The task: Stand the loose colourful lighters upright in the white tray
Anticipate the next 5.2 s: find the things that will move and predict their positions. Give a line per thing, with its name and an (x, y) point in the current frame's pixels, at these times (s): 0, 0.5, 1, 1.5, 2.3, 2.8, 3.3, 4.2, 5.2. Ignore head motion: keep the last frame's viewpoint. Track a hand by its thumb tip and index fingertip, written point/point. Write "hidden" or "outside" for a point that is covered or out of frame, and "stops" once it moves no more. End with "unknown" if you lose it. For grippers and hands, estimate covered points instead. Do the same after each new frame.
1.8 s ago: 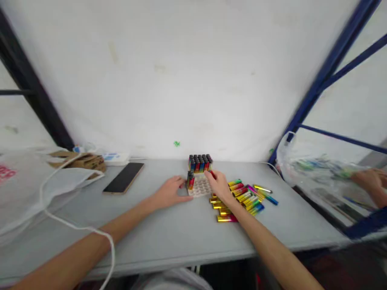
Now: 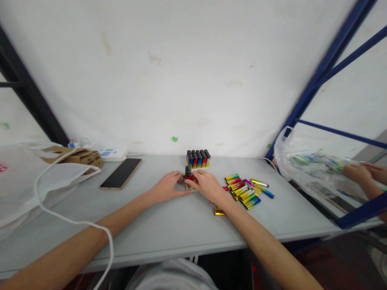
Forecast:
white slotted tray: (191, 185) (199, 180) (199, 180) stops
green and gold lighter: (232, 177) (232, 177) (229, 167) (217, 159) (209, 169) (209, 167) (194, 183) (187, 181) (187, 181)
right hand: (184, 182)/(191, 182) (236, 172)/(232, 170) (230, 169)/(232, 167) (213, 150)/(213, 153) (201, 166)/(204, 175) (202, 163)/(206, 174) (191, 176)/(200, 185) (193, 183)/(200, 185) (214, 166)/(215, 165)

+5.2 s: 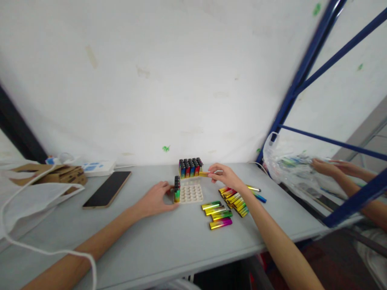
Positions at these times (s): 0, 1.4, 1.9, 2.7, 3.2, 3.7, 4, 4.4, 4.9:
red and gold lighter: (206, 173) hidden (198, 175) (187, 181) stops
red and gold lighter: hidden hidden hidden hidden (225, 188) (220, 174) (212, 172) (207, 174) (200, 177)
left hand: (179, 204)/(174, 196) (185, 201)/(177, 192) stops

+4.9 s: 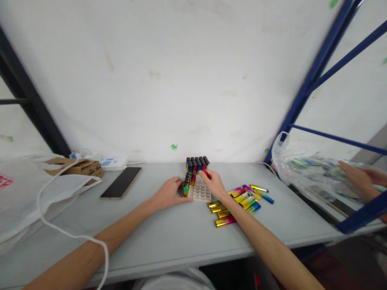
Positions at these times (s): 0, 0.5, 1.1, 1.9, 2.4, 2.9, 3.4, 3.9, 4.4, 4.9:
red and gold lighter: (207, 175) (203, 177) (194, 182) (193, 183) (193, 183) (193, 183) (193, 183) (193, 183) (193, 183) hidden
gold lighter: (259, 188) (259, 188) (259, 188) (257, 188) (249, 175) (211, 171) (206, 176) (204, 177) (202, 179) (193, 186)
right hand: (200, 172)/(206, 181) (198, 175)/(202, 181) (193, 182)/(197, 185) (259, 187)/(252, 185) (245, 174)/(244, 174) (208, 160)/(209, 171) (203, 163)/(207, 178) (201, 169)/(206, 180) (199, 172)/(198, 176) (191, 184)/(194, 184)

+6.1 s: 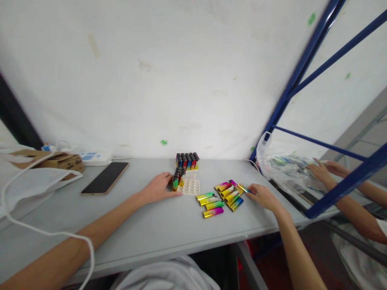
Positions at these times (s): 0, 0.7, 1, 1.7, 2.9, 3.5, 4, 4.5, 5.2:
blue and gold lighter: (244, 189) (215, 159) (205, 165) (203, 169) (184, 181) (182, 183) stops
magenta and gold lighter: (236, 187) (236, 187) (236, 187) (236, 187) (236, 187) (236, 187) (227, 162) (202, 170) (197, 175)
right hand: (247, 193)/(248, 194) (214, 153)/(212, 156) (200, 159)/(202, 169) (197, 166)/(202, 175) (182, 183)/(185, 185) (238, 182)/(237, 180) (224, 160)/(225, 160) (196, 164)/(204, 175) (192, 170)/(197, 179)

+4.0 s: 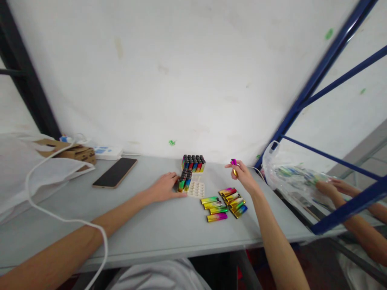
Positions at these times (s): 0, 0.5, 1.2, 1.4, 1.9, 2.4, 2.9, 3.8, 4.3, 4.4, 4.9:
magenta and gold lighter: (234, 168) (211, 173) (206, 177) (200, 179) (189, 187) (186, 187) stops
red and gold lighter: (226, 191) (226, 191) (226, 191) (226, 191) (226, 191) (226, 191) (227, 191) (212, 165) (207, 170) (206, 171) (202, 176)
right hand: (230, 165)/(231, 165) (203, 167)/(209, 178) (198, 172)/(202, 181) (195, 175)/(197, 182) (184, 187)/(189, 190) (210, 177)/(213, 184) (229, 193)/(225, 189) (211, 156)/(207, 164) unknown

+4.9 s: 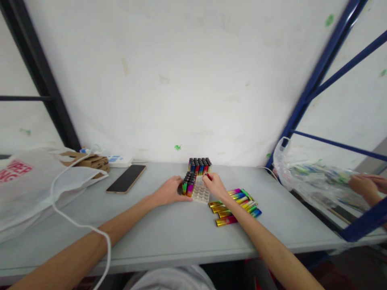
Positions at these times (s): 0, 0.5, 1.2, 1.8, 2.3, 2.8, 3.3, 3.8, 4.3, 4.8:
red and gold lighter: (209, 177) (205, 181) (199, 180) (199, 180) (199, 180) (199, 180) (199, 180) (199, 180) hidden hidden
green and gold lighter: (216, 204) (216, 204) (216, 204) (216, 202) (214, 170) (216, 174) (211, 178) (210, 181) (200, 183) (198, 183)
right hand: (202, 176)/(208, 183) (198, 175)/(205, 182) (203, 186)/(204, 183) (220, 202)/(220, 200) (217, 162)/(214, 165) (213, 162)/(215, 178) (209, 169)/(213, 182) (205, 175)/(205, 178) (197, 181)/(202, 185) (215, 172)/(219, 181)

